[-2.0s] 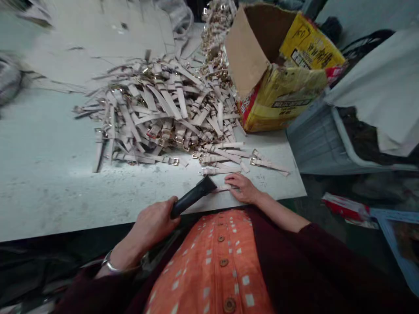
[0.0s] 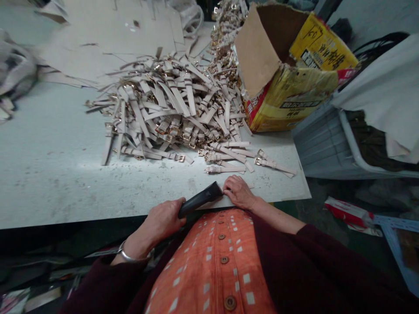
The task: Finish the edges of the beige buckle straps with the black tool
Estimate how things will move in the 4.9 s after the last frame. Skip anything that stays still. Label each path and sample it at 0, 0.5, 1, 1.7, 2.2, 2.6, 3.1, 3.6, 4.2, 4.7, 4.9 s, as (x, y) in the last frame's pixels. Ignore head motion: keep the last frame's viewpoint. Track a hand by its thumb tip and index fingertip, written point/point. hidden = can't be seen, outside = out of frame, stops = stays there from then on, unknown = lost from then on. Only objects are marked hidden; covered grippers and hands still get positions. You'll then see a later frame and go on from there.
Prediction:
black handheld tool: (200, 199) (197, 201) (196, 201) (213, 195) (205, 195) (208, 191) (189, 196) (190, 197) (191, 198) (198, 195) (198, 195)
beige buckle strap: (224, 192) (224, 191) (227, 190) (235, 188) (234, 189) (231, 188) (268, 162) (271, 164) stops
beige buckle strap: (225, 169) (225, 169) (225, 169) (225, 169) (225, 169) (225, 169) (225, 169) (218, 170) (221, 184) (223, 187) (224, 187)
left hand: (181, 218)/(184, 210) (178, 220)/(182, 212) (177, 219)/(181, 212) (192, 211)/(195, 204) (185, 212)/(186, 204) (192, 209)/(192, 201) (176, 218)/(174, 214) (176, 219)/(176, 213) (177, 220)/(176, 215) (178, 214)/(181, 205) (177, 213)/(181, 205)
right hand: (223, 192)/(224, 193) (227, 184)/(227, 186) (239, 188)/(235, 175) (234, 193)/(231, 179) (234, 194)/(231, 179) (229, 194)/(227, 183) (270, 164)/(270, 160) (216, 176)/(215, 169) (224, 188)/(221, 185) (227, 189)/(222, 186) (229, 189)/(222, 185)

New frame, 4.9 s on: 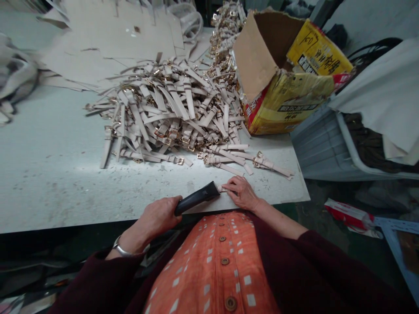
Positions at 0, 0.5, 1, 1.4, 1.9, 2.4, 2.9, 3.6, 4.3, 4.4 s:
black handheld tool: (197, 198) (197, 199) (197, 199) (195, 198) (199, 195) (200, 195) (211, 196) (202, 199) (192, 198) (199, 197)
beige buckle strap: (223, 189) (222, 190) (222, 187) (225, 187) (228, 189) (228, 188) (232, 189) (229, 190) stops
left hand: (176, 216)/(180, 208) (178, 217)/(182, 208) (177, 218)/(181, 210) (175, 217)/(179, 208) (181, 213)/(184, 204) (183, 215)/(184, 208) (192, 215)/(193, 205) (182, 215)/(184, 209) (177, 219)/(177, 210) (181, 218)/(181, 209)
right hand: (228, 192)/(222, 188) (222, 191)/(223, 192) (220, 182)/(220, 183) (227, 191)/(223, 184) (227, 191)/(227, 187) (228, 192)/(228, 187) (234, 195)/(226, 179) (231, 195)/(226, 180) (229, 194)/(225, 184) (228, 195)/(225, 184)

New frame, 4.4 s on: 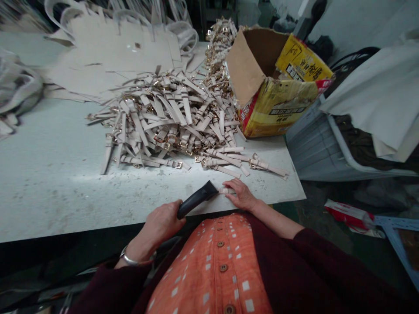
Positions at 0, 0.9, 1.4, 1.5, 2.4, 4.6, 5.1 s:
black handheld tool: (197, 199) (204, 204) (200, 198) (204, 202) (199, 198) (187, 201) (187, 204)
beige buckle strap: hidden hidden hidden hidden hidden (220, 166) (219, 179)
left hand: (179, 220)/(180, 212) (187, 224)/(189, 217) (186, 220)/(186, 219) (190, 223)/(189, 221) (184, 221)/(183, 218) (172, 224)/(176, 220) (174, 227)/(174, 224)
right hand: (226, 196)/(222, 186) (230, 190)/(225, 190) (230, 186)/(223, 184) (230, 185)/(222, 184) (226, 197)/(220, 201) (220, 176)/(218, 169) (226, 182)/(221, 184)

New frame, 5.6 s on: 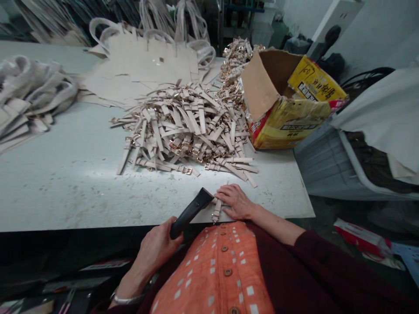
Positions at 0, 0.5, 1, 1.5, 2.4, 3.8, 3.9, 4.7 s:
black handheld tool: (191, 211) (190, 211) (195, 218) (202, 213) (192, 215) (205, 211) (201, 210) (198, 211)
beige buckle strap: (218, 208) (223, 178) (222, 201) (225, 199) (219, 197) (228, 200) stops
left hand: (179, 234)/(179, 229) (179, 234)/(178, 229) (178, 239)/(180, 229) (184, 230)/(187, 220) (175, 237)/(175, 230) (184, 227)/(186, 220) (181, 227)/(184, 219) (179, 228)/(182, 221)
right hand: (225, 210)/(215, 197) (231, 180)/(224, 171) (228, 205)/(225, 196) (225, 202)/(225, 199) (220, 203)/(214, 197) (226, 204)/(222, 197) stops

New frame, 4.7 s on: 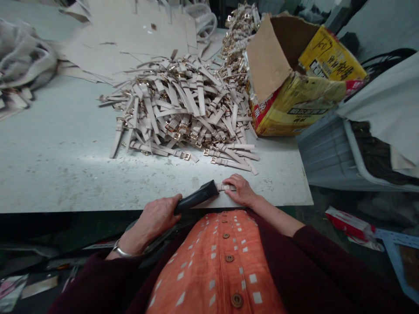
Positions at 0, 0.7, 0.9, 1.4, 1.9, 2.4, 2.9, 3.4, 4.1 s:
black handheld tool: (196, 197) (192, 195) (192, 200) (210, 194) (192, 190) (192, 199) (193, 196) (205, 192) (204, 186)
beige buckle strap: (225, 187) (224, 189) (224, 190) (234, 189) (257, 135) hidden hidden hidden hidden
beige buckle strap: (230, 163) (230, 163) (230, 163) (230, 163) (230, 163) (227, 162) (225, 178) (231, 183) (228, 183)
left hand: (178, 213)/(180, 207) (175, 214)/(175, 210) (175, 219)/(176, 214) (192, 212)/(194, 205) (180, 210)/(180, 206) (179, 220)/(179, 214) (179, 217)/(179, 212) (187, 209)/(189, 201) (190, 205)/(189, 199)
right hand: (226, 191)/(224, 185) (229, 188)/(225, 189) (231, 194)/(225, 191) (230, 194)/(227, 183) (261, 143)/(261, 136) (233, 152)/(230, 145) (230, 181)/(225, 176) (233, 186)/(228, 181) (233, 187)/(228, 181)

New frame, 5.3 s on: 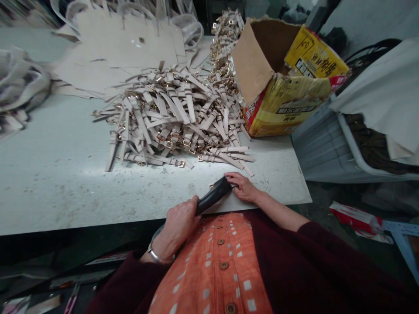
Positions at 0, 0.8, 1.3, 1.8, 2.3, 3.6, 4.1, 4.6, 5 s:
black handheld tool: (213, 195) (195, 189) (191, 199) (201, 206) (201, 197) (186, 204) (196, 203) (197, 200) (196, 199)
beige buckle strap: (231, 186) (222, 186) (221, 193) (226, 194) (231, 190) (272, 164) stops
beige buckle strap: hidden hidden hidden hidden hidden (218, 183) (223, 189) stops
left hand: (196, 214)/(196, 207) (182, 210)/(183, 204) (178, 220)/(178, 215) (184, 225)/(185, 218) (186, 219)/(187, 212) (173, 227)/(173, 222) (178, 223)/(181, 214) (177, 218)/(180, 209) (176, 216)/(181, 207)
right hand: (238, 189)/(224, 184) (228, 190)/(224, 184) (228, 195)/(227, 195) (230, 196)/(228, 196) (238, 192)/(236, 186) (226, 183)/(219, 178) (221, 193)/(220, 187) stops

